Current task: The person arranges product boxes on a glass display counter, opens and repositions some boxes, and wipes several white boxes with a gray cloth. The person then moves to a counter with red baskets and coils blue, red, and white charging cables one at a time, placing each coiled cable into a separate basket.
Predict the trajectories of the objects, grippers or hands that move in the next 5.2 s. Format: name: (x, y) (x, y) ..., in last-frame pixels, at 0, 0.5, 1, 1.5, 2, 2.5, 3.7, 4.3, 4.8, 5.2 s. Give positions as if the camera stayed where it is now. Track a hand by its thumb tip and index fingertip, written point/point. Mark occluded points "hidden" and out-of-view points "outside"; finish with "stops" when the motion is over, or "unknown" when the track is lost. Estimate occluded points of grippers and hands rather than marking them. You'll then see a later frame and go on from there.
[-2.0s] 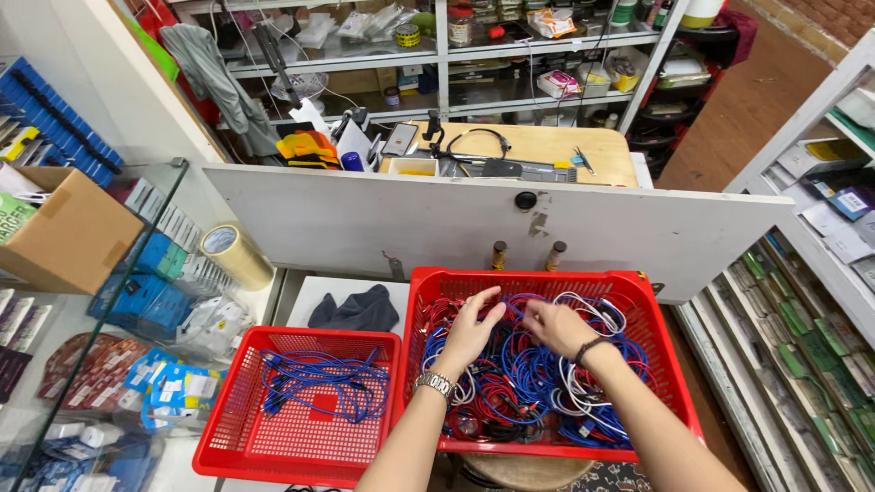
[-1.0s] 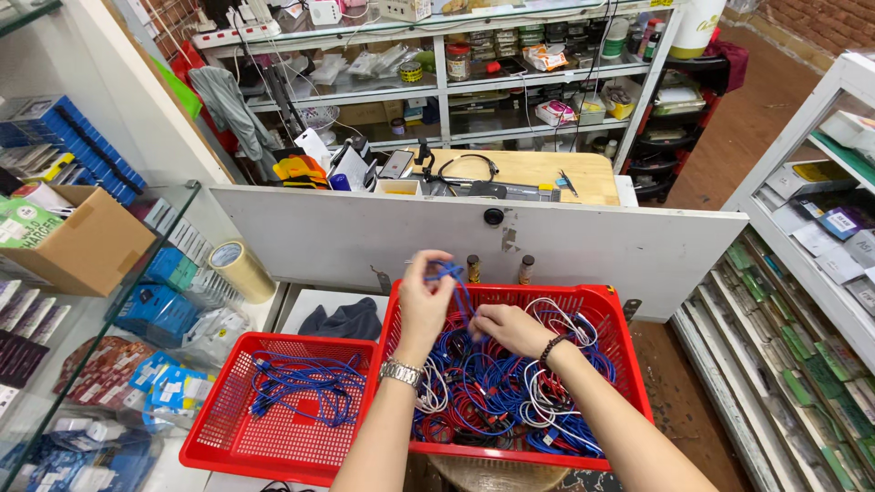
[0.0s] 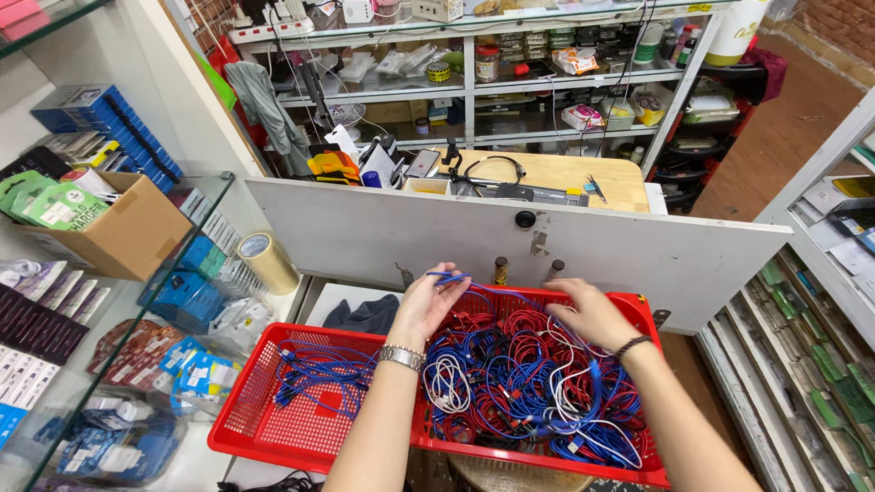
blue charging cable: (492, 291) (455, 288) (495, 294) (489, 291) (542, 303) (548, 308) (474, 284) (510, 255) (531, 261) (542, 272)
left hand: (444, 257)/(457, 259) (377, 241)/(386, 237) (417, 272)/(419, 276) (371, 254)/(366, 260) (451, 267)/(437, 247) (503, 304)/(510, 319) (457, 249)/(469, 242) (508, 269)/(541, 320) (492, 223)/(517, 217) (468, 240)/(483, 239)
right hand: (543, 306)/(541, 282) (518, 322)/(524, 330) (562, 297)/(561, 304) (604, 301)/(608, 289) (580, 304)/(561, 300) (589, 317)/(577, 335) (493, 321)/(491, 276) (527, 245)/(522, 247) (573, 262)/(548, 285) (647, 248)/(635, 262)

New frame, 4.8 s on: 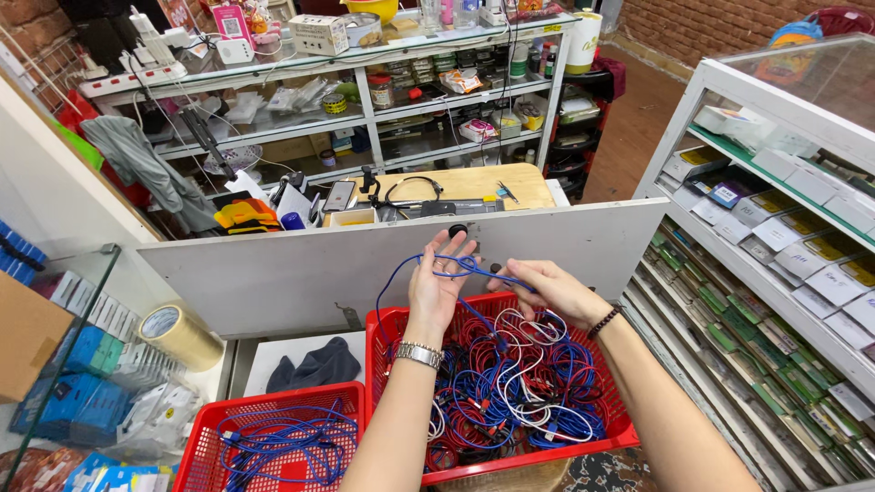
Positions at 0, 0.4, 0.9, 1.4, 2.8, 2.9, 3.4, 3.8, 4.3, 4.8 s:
blue charging cable: (472, 271) (482, 278) (498, 296) (495, 310) (456, 296) (439, 311) (286, 418) (311, 445) hidden hidden
bunch of blue charging cables: (284, 443) (284, 443) (284, 443) (284, 443) (284, 443) (284, 443) (284, 443) (284, 443) (239, 436) (254, 432)
left hand: (426, 242)/(449, 231) (406, 263)/(421, 259) (377, 272)/(390, 275) (332, 263)/(357, 268) (432, 259)/(448, 254) (387, 257)/(406, 253) (194, 383)/(218, 382) (278, 441)/(252, 469) (327, 442)/(326, 449) (299, 459)/(283, 421)
right hand: (509, 263)/(492, 290) (567, 237)/(560, 252) (650, 268)/(650, 275) (693, 303)/(686, 301) (439, 255)/(446, 244) (422, 278)/(419, 265) (330, 427)/(339, 420) (350, 441)/(336, 417) (319, 449)/(332, 402) (334, 485)/(329, 409)

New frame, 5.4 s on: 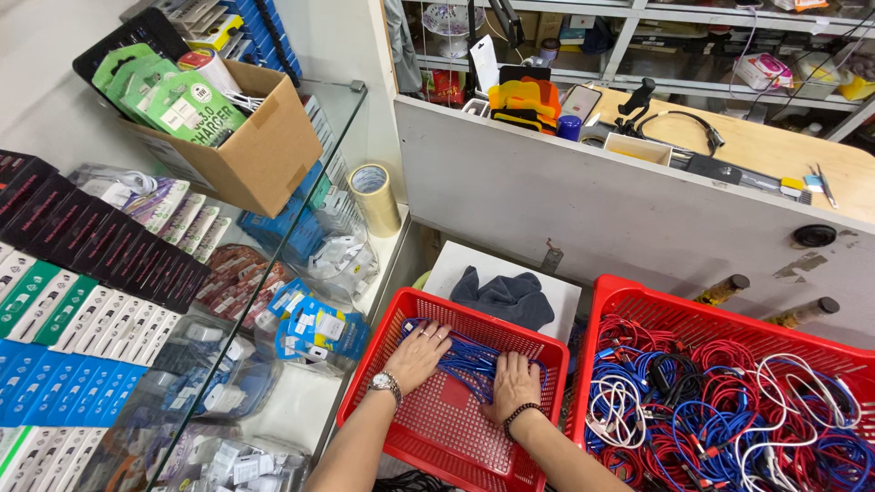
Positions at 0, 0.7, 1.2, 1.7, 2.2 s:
bunch of blue charging cables: (469, 359) (467, 362) (448, 369) stops
blue charging cable: hidden hidden hidden (708, 331) (717, 315)
left hand: (440, 358)/(455, 329) (432, 364)/(462, 330) (534, 340)/(514, 335) (728, 358)/(720, 365) (680, 285)/(681, 302)
right hand: (481, 408)/(503, 352) (495, 379)/(501, 354) (613, 315)/(617, 309) (732, 318)/(727, 332) (795, 355)/(779, 337)

